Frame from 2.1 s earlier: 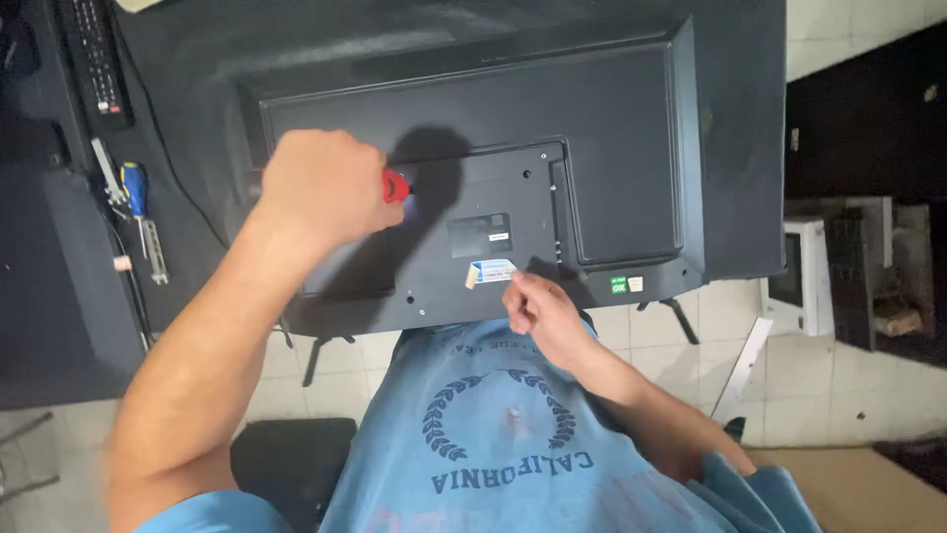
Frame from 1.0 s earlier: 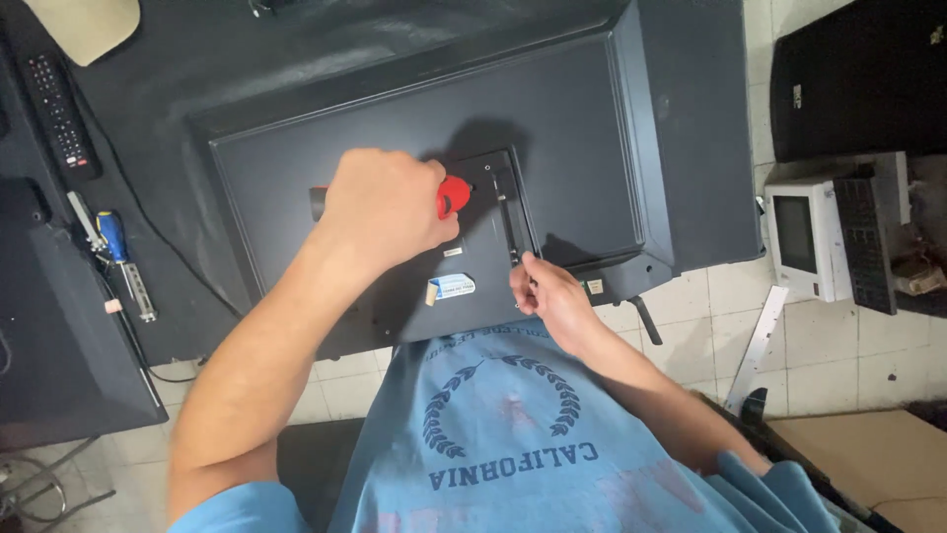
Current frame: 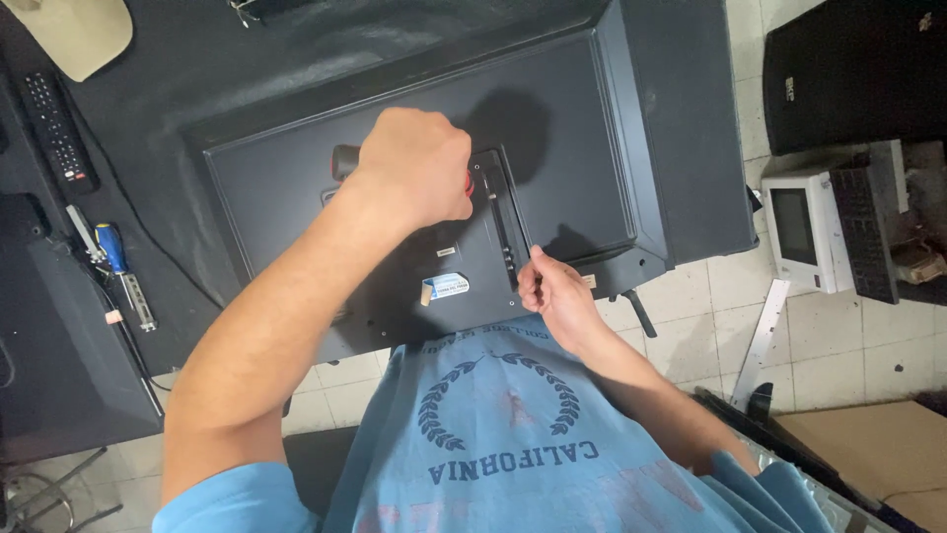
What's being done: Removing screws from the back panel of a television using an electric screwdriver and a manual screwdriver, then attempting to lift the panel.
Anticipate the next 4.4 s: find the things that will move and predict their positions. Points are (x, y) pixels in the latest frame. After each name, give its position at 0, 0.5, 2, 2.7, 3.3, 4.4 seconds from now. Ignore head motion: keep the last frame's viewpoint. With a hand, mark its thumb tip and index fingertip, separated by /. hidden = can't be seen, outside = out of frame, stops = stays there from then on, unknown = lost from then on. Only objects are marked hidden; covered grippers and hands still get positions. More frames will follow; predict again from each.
red electric screwdriver: (436, 175) (415, 178) (407, 177) (407, 178) (405, 177) (456, 308)
left hand: (459, 190)/(434, 191) (463, 192)/(451, 195) (464, 193)/(440, 195) (465, 194)/(439, 198) (449, 196)/(429, 200) (448, 320)/(421, 320)
right hand: (536, 250)/(528, 287) (537, 247)/(528, 284) (534, 251)/(525, 286) (535, 252)/(526, 288) (534, 255)/(533, 293) (548, 228)/(551, 272)

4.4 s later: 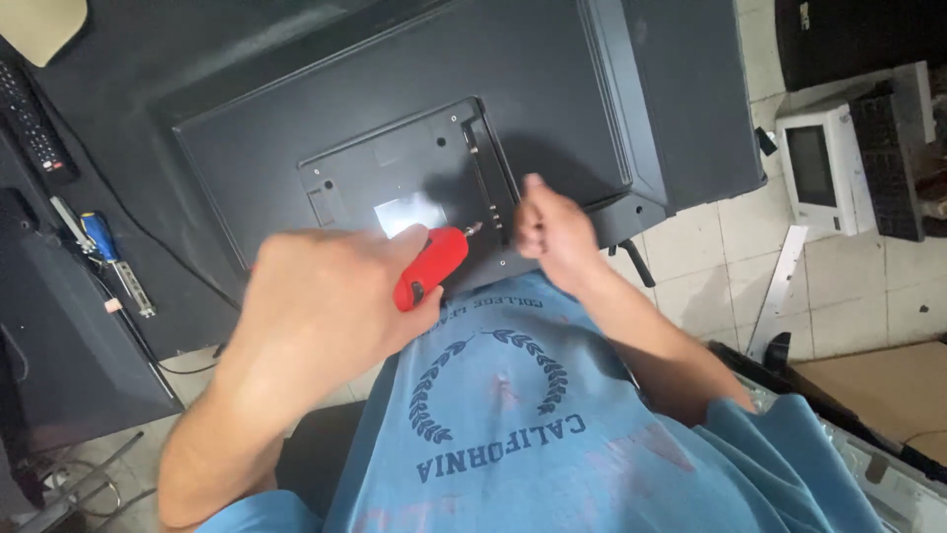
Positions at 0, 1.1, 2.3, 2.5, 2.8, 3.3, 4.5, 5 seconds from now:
red electric screwdriver: (429, 266) (496, 253) (469, 274) (466, 277) (474, 282) (485, 292) (440, 255) (473, 296)
left hand: (421, 280)/(392, 281) (503, 277)/(477, 260) (514, 258)/(511, 278) (517, 256)/(515, 280) (523, 264)/(521, 277) (521, 284)/(525, 257) (501, 234)/(510, 231) (495, 318)/(455, 300)
right hand: (533, 178)/(539, 225) (657, 166)/(634, 189) (518, 226)/(513, 232) (519, 231)/(516, 236) (512, 234)/(517, 238) (518, 220)/(527, 233) (528, 197)/(532, 196) (511, 229)/(498, 228)

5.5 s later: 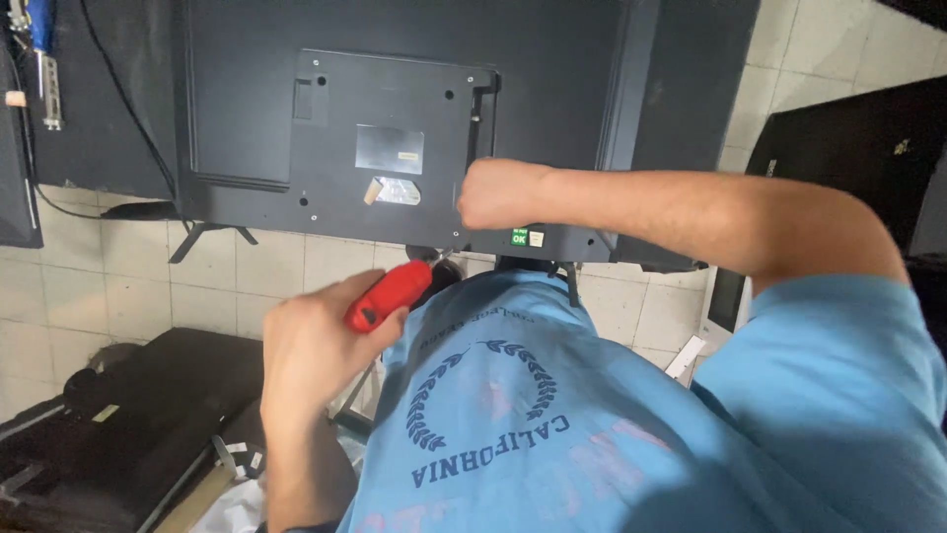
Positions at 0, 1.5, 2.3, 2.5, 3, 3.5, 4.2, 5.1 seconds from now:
red electric screwdriver: (388, 296) (351, 317) (523, 275) (571, 258) (614, 254) (583, 243) (584, 242) (571, 245)
bunch of small dark screws: hidden hidden (653, 228) (665, 248) hidden hidden hidden hidden
left hand: (405, 317)/(381, 283) (364, 339)/(347, 302) (528, 293)/(516, 256) (573, 279)/(551, 250) (611, 268)/(586, 262) (618, 249)/(600, 258) (635, 244)/(613, 264) (640, 257)/(613, 275)
right hand: (470, 205)/(493, 215) (485, 218)/(492, 211) (659, 210)/(664, 207) (682, 230)/(677, 240) (648, 246)/(647, 264) (632, 243)/(624, 260) (627, 239)/(616, 255) (587, 252)/(588, 251)

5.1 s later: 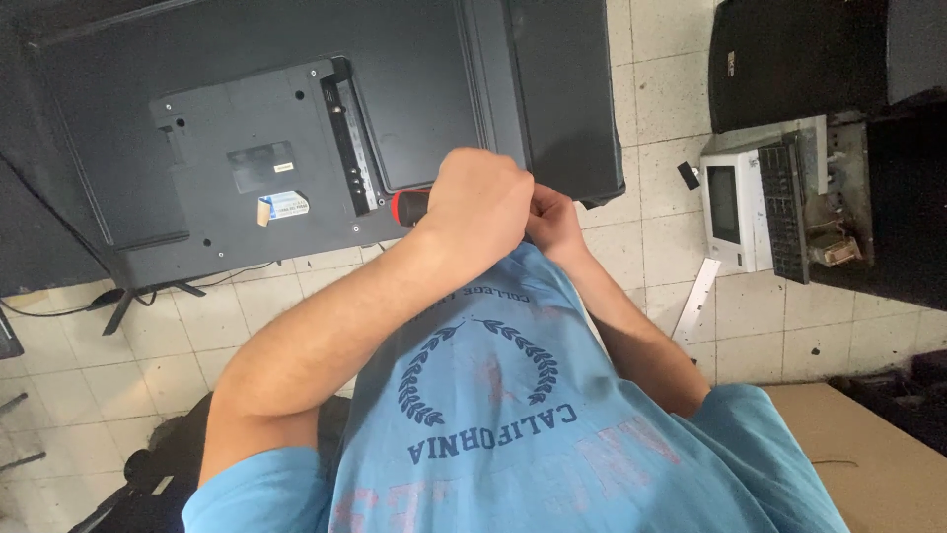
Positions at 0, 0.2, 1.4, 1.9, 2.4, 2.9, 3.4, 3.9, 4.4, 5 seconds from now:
red electric screwdriver: (441, 206) (439, 204) (426, 210) (415, 205) (102, 219) outside outside outside outside outside
black flat-screen television: (252, 105) (252, 105) (252, 105) (252, 105) (252, 105) (252, 105) (252, 105) (252, 105) (252, 105) (292, 100)
left hand: (515, 196)/(493, 223) (518, 198)/(490, 223) (493, 200)/(464, 229) (402, 216)/(372, 229) (47, 250)/(50, 242) outside outside outside (77, 272)/(47, 252) (203, 286)/(177, 253)
right hand: (513, 208)/(514, 207) (514, 204)/(517, 206) (499, 208)/(507, 184) (479, 196)/(478, 158) (262, 124)/(259, 124) outside/(3, 175) (54, 90)/(41, 105) outside (102, 115)/(97, 63) (455, 240)/(449, 189)

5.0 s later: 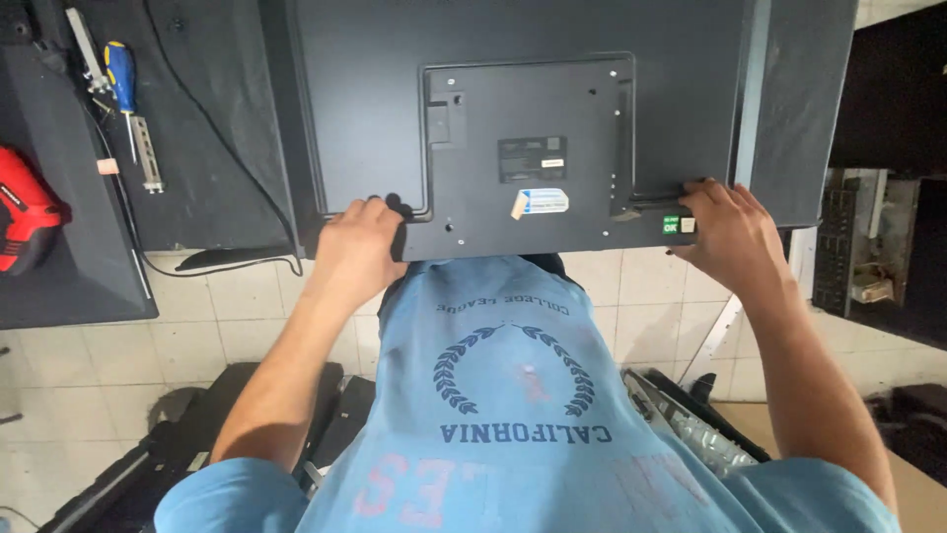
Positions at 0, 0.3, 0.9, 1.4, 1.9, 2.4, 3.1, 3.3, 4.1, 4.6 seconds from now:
red electric screwdriver: (21, 200) (21, 200) (21, 200) (21, 200) (21, 200) (33, 227) (376, 366) (366, 361) (344, 351) (348, 343)
black flat-screen television: (525, 92) (523, 92) (533, 95) (534, 96) (546, 86) (527, 114) stops
left hand: (400, 269)/(388, 233) (406, 268)/(391, 230) (404, 271)/(390, 233) (395, 265)/(384, 240) (255, 184)/(213, 163) (55, 210)/(42, 234) (411, 373)/(384, 354) (394, 366)/(370, 343) (369, 353)/(341, 341) (372, 344)/(336, 330)
right hand: (675, 254)/(687, 205) (684, 248)/(690, 209) (673, 256)/(678, 213) (673, 255)/(680, 216) (662, 266)/(679, 186) (504, 277)/(504, 253) (360, 293)/(360, 286) (353, 293)/(355, 277) (336, 299)/(343, 275) (337, 302)/(339, 283)

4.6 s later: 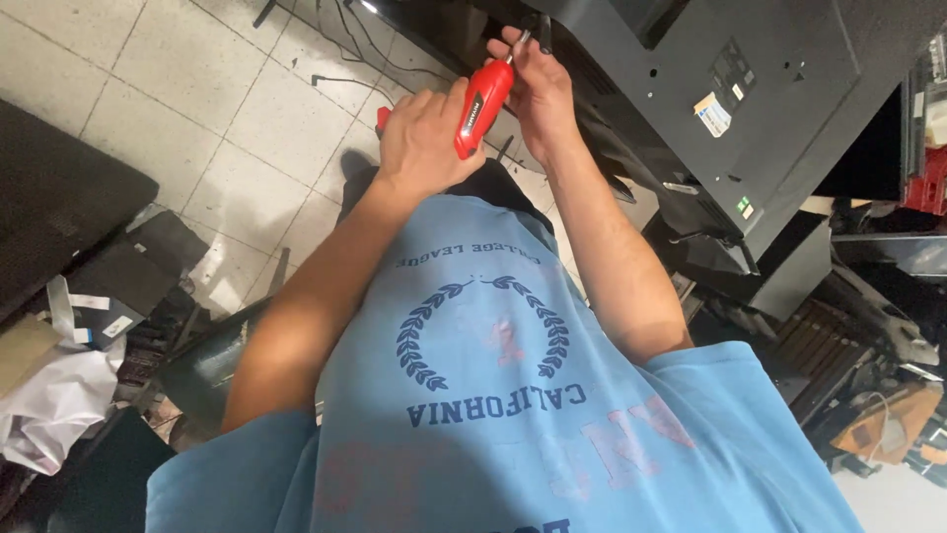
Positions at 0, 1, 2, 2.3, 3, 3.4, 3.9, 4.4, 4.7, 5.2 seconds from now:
red electric screwdriver: (482, 107) (477, 106) (482, 104) (496, 105) (522, 107) (515, 115) outside outside outside outside
black V-shaped TV stand leg: (543, 36) (538, 37) (534, 37) (527, 44) (500, 52) (482, 55) outside outside outside hidden
left hand: (476, 134)/(462, 83) (465, 132)/(460, 83) (473, 145)/(462, 85) (481, 137)/(471, 82) (497, 141)/(482, 92) (492, 151)/(474, 99) outside outside outside outside
right hand: (525, 47)/(503, 35) (501, 63)/(501, 48) (491, 43)/(490, 43) (489, 49)/(490, 39) (481, 54)/(475, 46) (487, 75)/(485, 63) outside outside outside outside

